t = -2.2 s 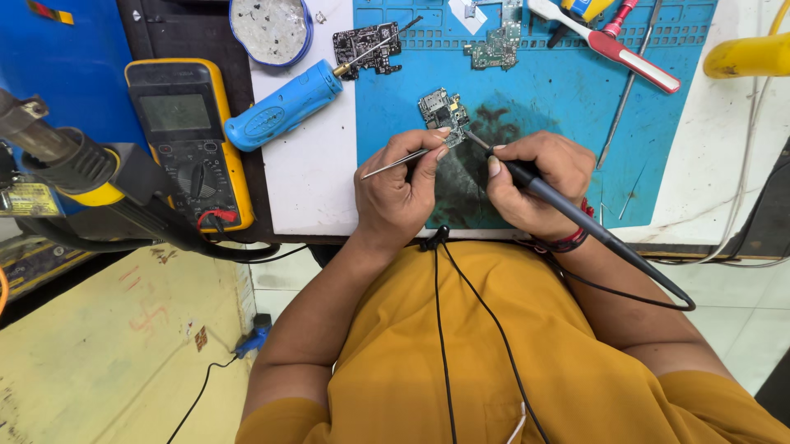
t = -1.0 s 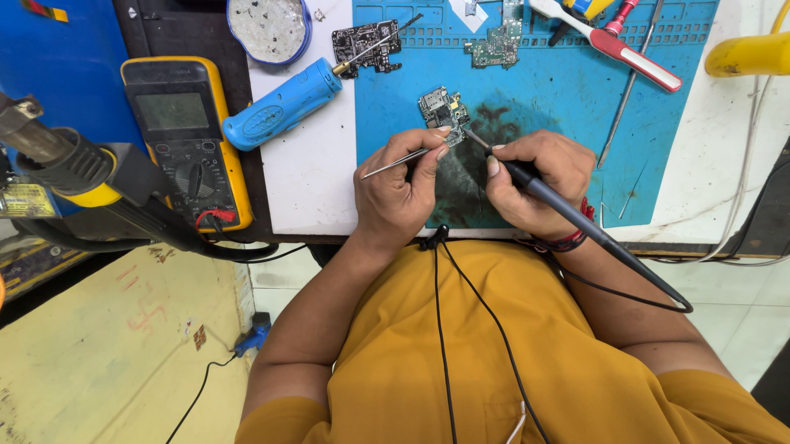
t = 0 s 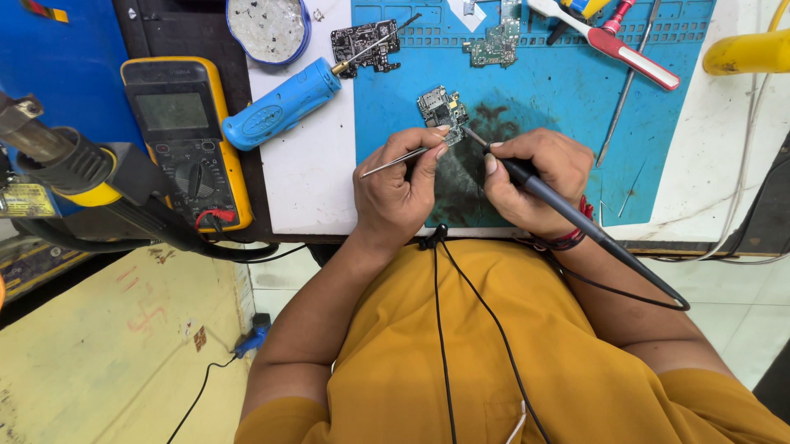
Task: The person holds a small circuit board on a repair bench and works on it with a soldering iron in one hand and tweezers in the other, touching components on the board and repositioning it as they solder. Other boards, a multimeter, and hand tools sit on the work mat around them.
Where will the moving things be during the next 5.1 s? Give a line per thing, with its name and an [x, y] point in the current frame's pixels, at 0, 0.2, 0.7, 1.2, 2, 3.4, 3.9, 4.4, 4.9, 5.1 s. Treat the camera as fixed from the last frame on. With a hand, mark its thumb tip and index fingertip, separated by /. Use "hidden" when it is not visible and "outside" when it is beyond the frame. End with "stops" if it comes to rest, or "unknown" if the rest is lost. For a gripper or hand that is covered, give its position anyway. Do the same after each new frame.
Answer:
dark grey corded soldering iron: [567, 208] [568, 208] [584, 192] [577, 205] stops

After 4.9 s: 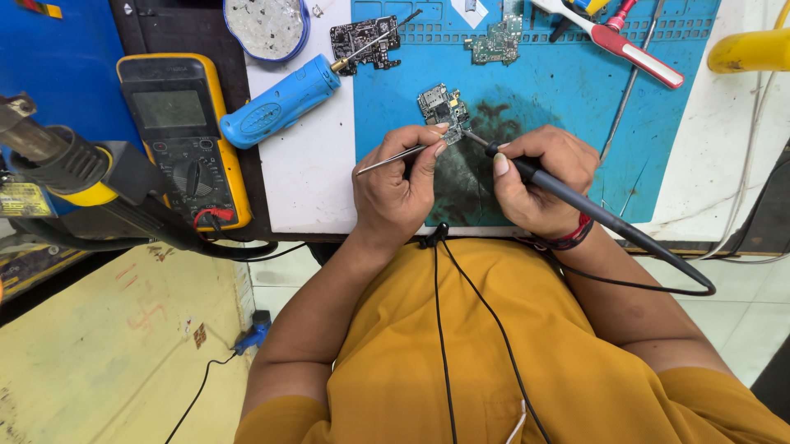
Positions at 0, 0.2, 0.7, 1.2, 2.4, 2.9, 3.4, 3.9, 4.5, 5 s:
small green circuit board with black chip: [443, 111] [443, 111] [442, 113] [454, 113] [453, 100] stops
dark grey corded soldering iron: [581, 202] [581, 202] [556, 199] [500, 201] [576, 209] [568, 210] stops
metal tweezers: [399, 157] [399, 157] [384, 158] [387, 149] [382, 150] [391, 151] stops
left hand: [439, 142]/[430, 137] [440, 142]/[431, 137] [431, 142]/[422, 134] stops
right hand: [500, 154]/[511, 153] [501, 154]/[511, 153] [504, 146]/[506, 129] [469, 160]/[470, 144] [493, 154]/[501, 152] [486, 155]/[496, 150] stops

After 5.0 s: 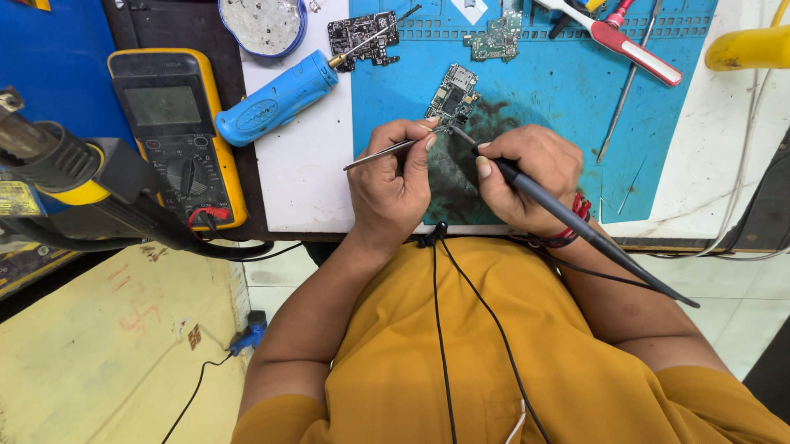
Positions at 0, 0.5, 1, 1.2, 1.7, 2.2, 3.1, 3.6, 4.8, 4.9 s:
dark grey corded soldering iron: [564, 211] [562, 210] [563, 205] [555, 202] [499, 172] [468, 151] [548, 179] [559, 197] stops
metal tweezers: [389, 150] [389, 150] [386, 149] [386, 144] [372, 130] [360, 160] [364, 116] [379, 124] stops
left hand: [427, 134]/[419, 129] [426, 134]/[418, 129] [424, 133]/[417, 129] [425, 131]/[415, 126] [415, 120]/[405, 109] [400, 142]/[392, 123] [403, 108]/[394, 102] [419, 117]/[408, 110] stops
right hand: [482, 156]/[491, 150] [482, 154]/[493, 149] [484, 149]/[493, 143] [480, 144]/[490, 128] [480, 128]/[474, 102] [456, 127]/[438, 84] [477, 123]/[495, 103] [483, 140]/[491, 140] [473, 146]/[483, 143] [472, 145]/[482, 143]

